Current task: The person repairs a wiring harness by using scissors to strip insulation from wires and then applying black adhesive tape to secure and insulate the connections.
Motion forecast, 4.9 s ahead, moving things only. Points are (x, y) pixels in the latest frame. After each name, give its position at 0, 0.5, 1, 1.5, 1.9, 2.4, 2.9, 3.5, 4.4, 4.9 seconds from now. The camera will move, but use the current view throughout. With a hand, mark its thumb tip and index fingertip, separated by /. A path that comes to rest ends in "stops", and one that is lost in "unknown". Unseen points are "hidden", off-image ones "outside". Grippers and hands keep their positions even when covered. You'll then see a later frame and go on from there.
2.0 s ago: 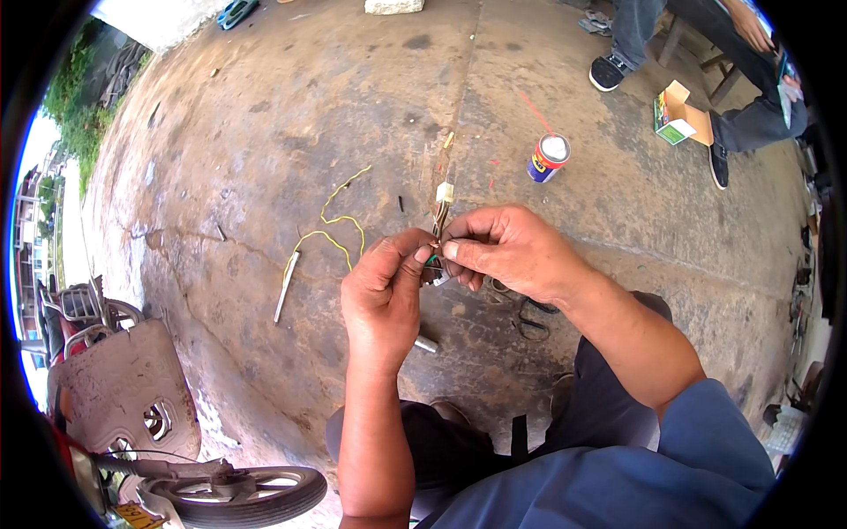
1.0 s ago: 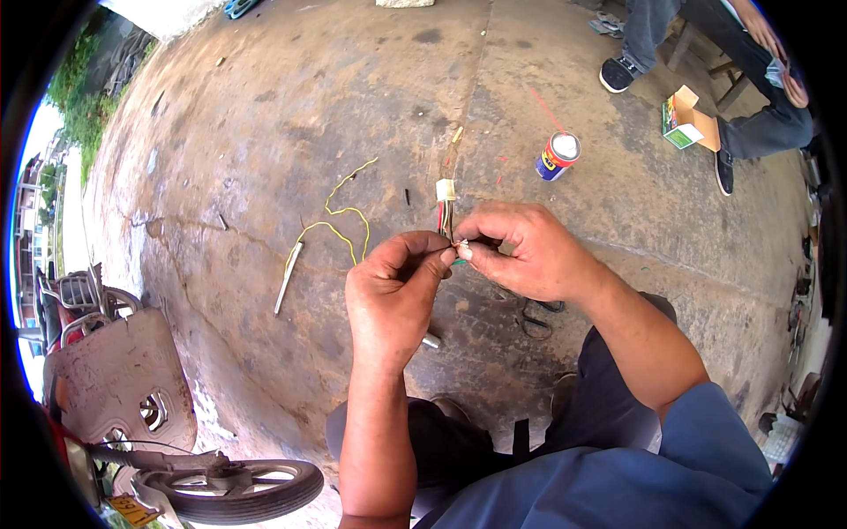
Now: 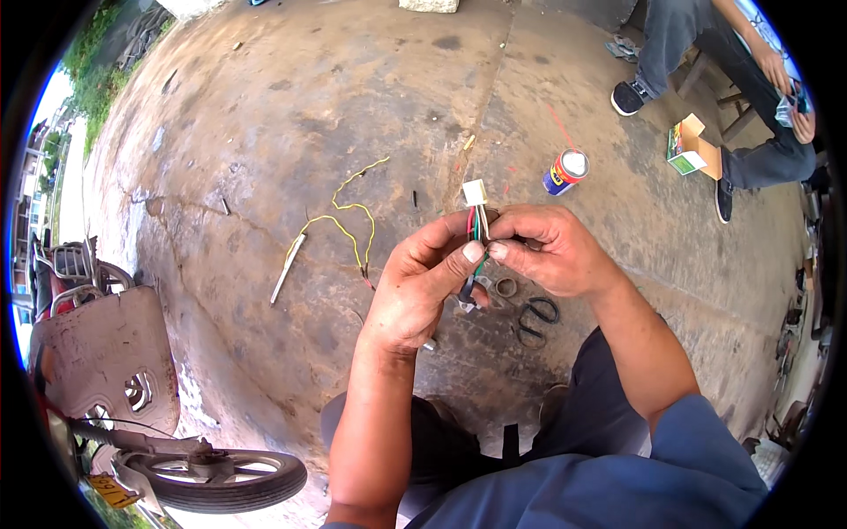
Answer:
wiring harness with white connector: (476, 241) (466, 243) (460, 246) (461, 247) (452, 248) (471, 271) (461, 262) (459, 255) (444, 249) (449, 249)
left hand: (477, 247)/(483, 215) (475, 262)/(466, 243) (474, 256)/(477, 229) (465, 258)/(464, 246) (456, 257)/(456, 242) (459, 257)/(457, 251) (457, 262)/(457, 251) (455, 259)/(453, 253) (455, 255)/(457, 254) (460, 254)/(464, 245)
right hand: (496, 253)/(488, 248) (495, 259)/(493, 248) (492, 257)/(489, 252) (487, 255)/(486, 252) (485, 252)/(479, 239) (484, 250)/(488, 262) (476, 263)/(482, 263) (479, 263)/(484, 267) (473, 273)/(485, 253) (483, 268)/(495, 262)

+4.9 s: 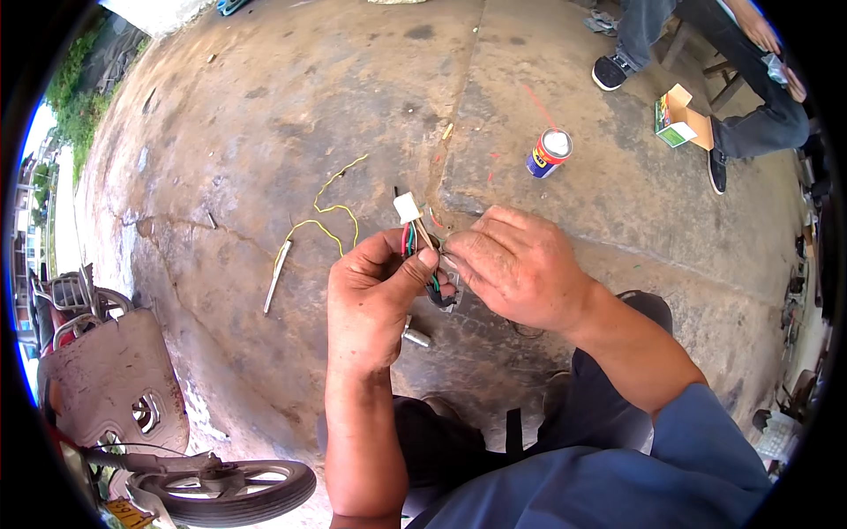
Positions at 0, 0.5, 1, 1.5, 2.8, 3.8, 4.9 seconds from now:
wiring harness with white connector: (422, 247) (430, 237) (412, 241) (435, 251) (435, 249) (455, 227) (445, 210)
left hand: (433, 252)/(438, 242) (446, 249)/(448, 239) (424, 247)/(427, 217) (434, 250)/(451, 235) (437, 237)/(439, 240) (410, 238)/(392, 231) (454, 230)/(450, 225)
right hand: (461, 264)/(472, 257) (464, 246)/(483, 243) (455, 246)/(429, 246) (464, 269)/(437, 256) (449, 264)/(443, 268) (461, 217)/(454, 226) (469, 214)/(456, 205)

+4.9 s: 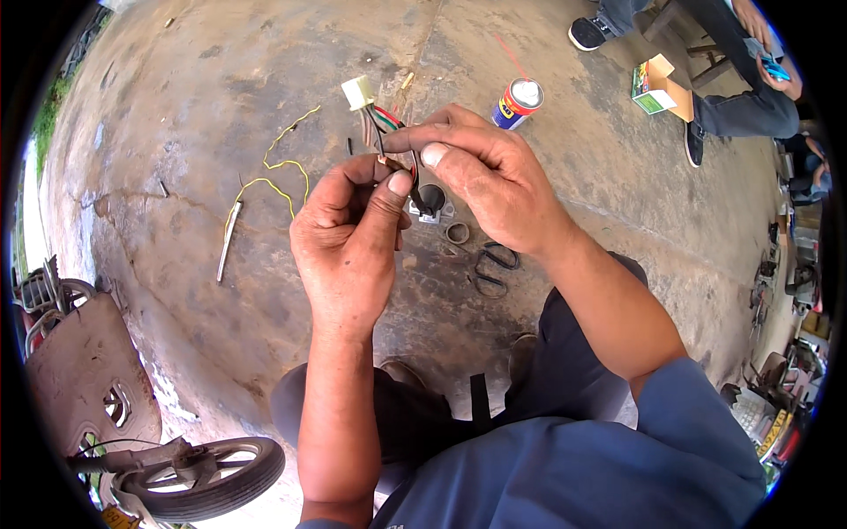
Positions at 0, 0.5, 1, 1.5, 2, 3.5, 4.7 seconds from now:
wiring harness with white connector: (393, 152) (343, 159) (338, 144) (379, 153) (402, 159) (418, 180) (404, 190)
roll of black adhesive tape: (457, 233) (457, 233) (454, 218) (408, 170) (421, 181) (449, 219) (451, 215)
left hand: (403, 176)/(398, 171) (329, 166)/(333, 161) (321, 165)/(320, 159) (357, 181)/(358, 177) (397, 192)/(389, 177) (417, 203)/(413, 189) (413, 218)/(406, 207)
right hand: (421, 156)/(406, 147) (417, 169)/(405, 158) (452, 225)/(456, 200) (425, 181)/(410, 165) (437, 192)/(425, 173) (462, 224)/(441, 209) (455, 225)/(431, 203)

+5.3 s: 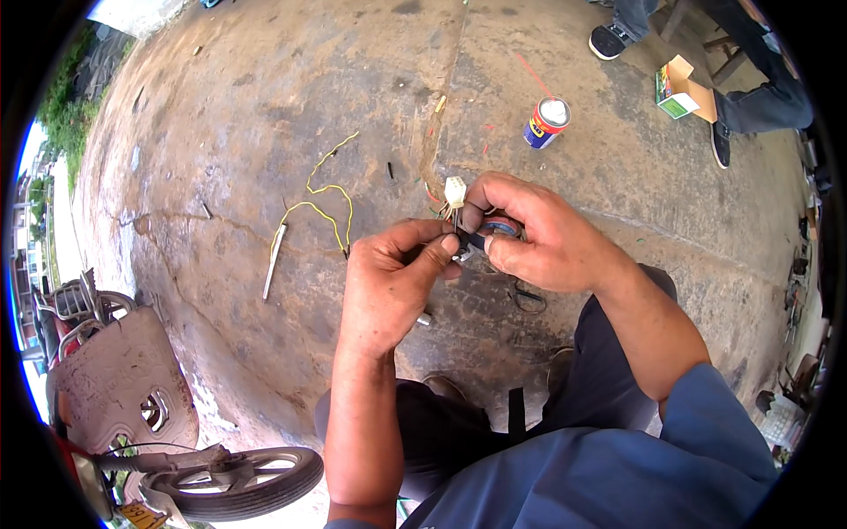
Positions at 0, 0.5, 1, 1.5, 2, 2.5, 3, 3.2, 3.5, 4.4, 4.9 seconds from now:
wiring harness with white connector: (453, 221) (456, 228) (444, 227) (441, 217) (444, 220) (445, 224) (443, 219) (439, 215) (419, 192) (428, 196) (428, 205)
roll of black adhesive tape: (498, 233) (492, 234) (482, 244) (488, 238) (482, 239) (488, 233) (478, 237) (484, 233) (461, 266) (488, 245) (488, 245)
left hand: (453, 241)/(457, 234) (457, 244)/(463, 231) (454, 241)/(452, 233) (443, 225)/(451, 218) (454, 239)/(446, 233) (446, 236)/(451, 226) (455, 237)/(448, 237) (451, 225)/(441, 230) (411, 198)/(404, 209) (422, 228)/(414, 178) (422, 238)/(416, 187)
right hand: (495, 247)/(477, 226) (487, 251)/(477, 217) (487, 255)/(473, 230) (499, 253)/(488, 227) (495, 255)/(469, 226) (504, 245)/(473, 213) (461, 249)/(449, 230) (460, 239)/(459, 223) (430, 317)/(435, 309) (441, 172)/(438, 172) (427, 231)/(426, 216)

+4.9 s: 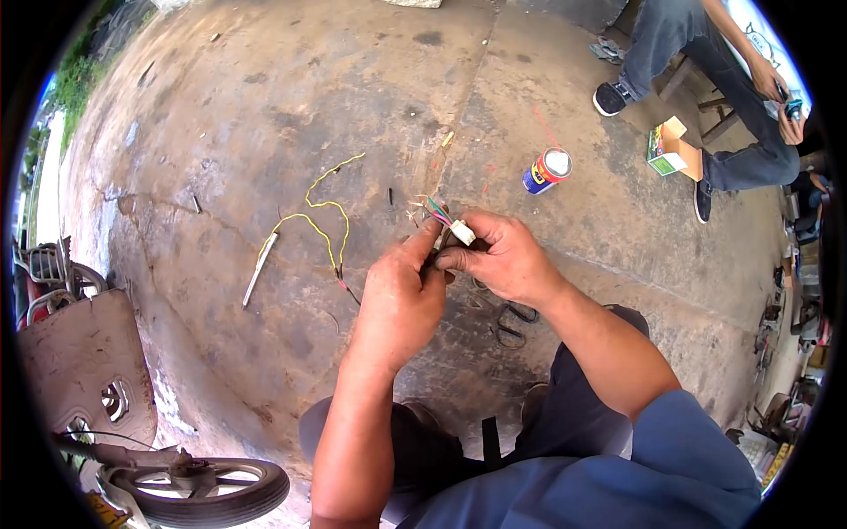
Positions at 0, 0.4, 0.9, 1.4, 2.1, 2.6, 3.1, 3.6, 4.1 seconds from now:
wiring harness with white connector: (445, 235) (451, 218) (473, 214) (483, 212) (465, 231) (490, 232) (491, 244) (456, 247) (459, 248)
left hand: (434, 265)/(433, 216) (440, 268)/(447, 218) (429, 259)/(436, 226) (464, 224)/(472, 226) (448, 228)/(451, 226) (476, 261)/(476, 251) (477, 271)/(482, 259) (448, 239)/(451, 236) (459, 241)/(454, 226)
right hand: (443, 259)/(441, 245) (468, 228)/(466, 223) (500, 192)/(485, 202) (508, 201)/(490, 205) (488, 228)/(496, 209) (510, 193)/(501, 192) (489, 206)/(490, 203) (480, 239)/(478, 225) (474, 237)/(479, 223)

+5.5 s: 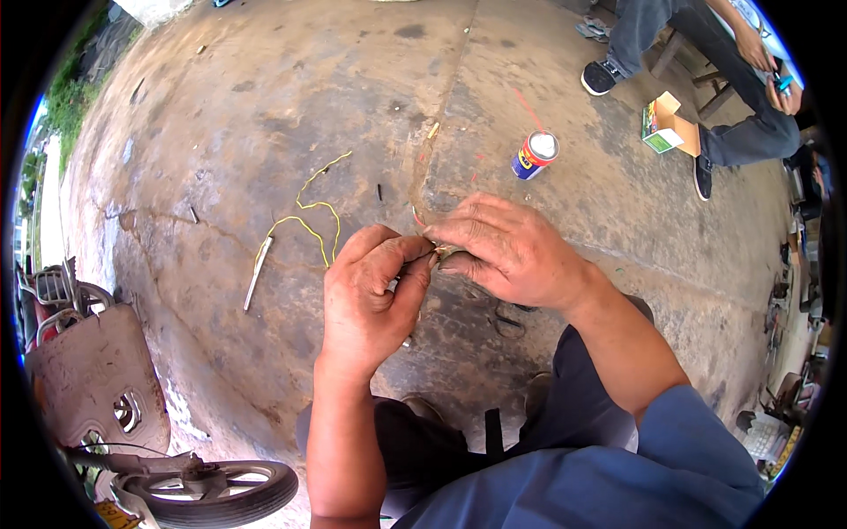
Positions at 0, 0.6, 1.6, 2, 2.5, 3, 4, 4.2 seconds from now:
wiring harness with white connector: (438, 251) (440, 251) (441, 263) (439, 275) (434, 257) (446, 249) (455, 243) (460, 254)
left hand: (426, 265)/(426, 251) (425, 261)/(427, 249) (433, 270)/(428, 257) (440, 276)/(433, 268) (428, 253)/(422, 247) (405, 239)/(392, 222) (434, 254)/(435, 235) (447, 268)/(447, 257)
right hand: (452, 259)/(446, 229) (447, 266)/(450, 240) (449, 266)/(445, 240) (458, 276)/(462, 262) (447, 265)/(447, 256) (449, 255)/(448, 249) (455, 255)/(455, 244) (461, 257)/(459, 245)

